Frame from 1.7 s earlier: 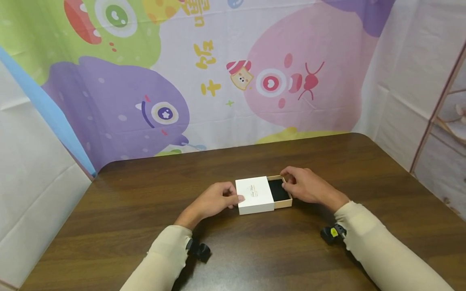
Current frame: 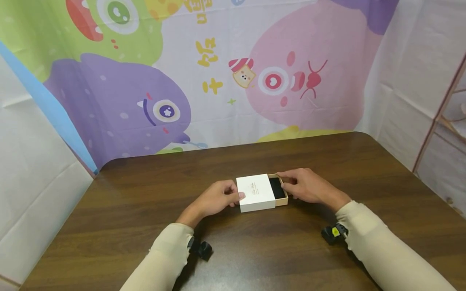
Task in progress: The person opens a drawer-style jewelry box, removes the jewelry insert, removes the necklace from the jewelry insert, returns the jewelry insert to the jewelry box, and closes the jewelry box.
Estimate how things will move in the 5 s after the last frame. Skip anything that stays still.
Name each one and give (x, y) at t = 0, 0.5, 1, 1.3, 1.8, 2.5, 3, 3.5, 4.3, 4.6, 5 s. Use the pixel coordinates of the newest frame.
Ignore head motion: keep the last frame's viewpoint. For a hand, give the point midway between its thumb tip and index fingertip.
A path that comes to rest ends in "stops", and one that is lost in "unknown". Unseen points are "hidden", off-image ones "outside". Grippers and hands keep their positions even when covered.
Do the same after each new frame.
right hand: (275, 178) (275, 178) (275, 179) (275, 179) (274, 187) (271, 191) stops

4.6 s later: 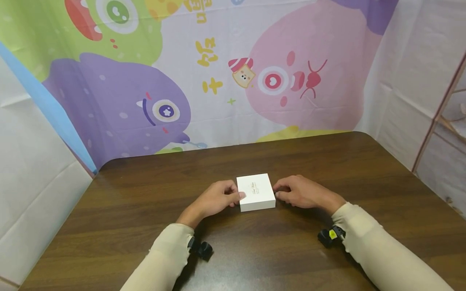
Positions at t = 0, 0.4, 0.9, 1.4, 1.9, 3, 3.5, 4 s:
left hand: (238, 194) (238, 194) (238, 194) (238, 194) (238, 194) (238, 192) (233, 185) (229, 180)

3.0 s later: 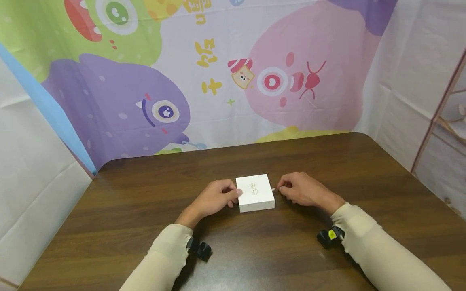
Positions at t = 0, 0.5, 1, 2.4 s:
left hand: (237, 193) (233, 186) (228, 180) unknown

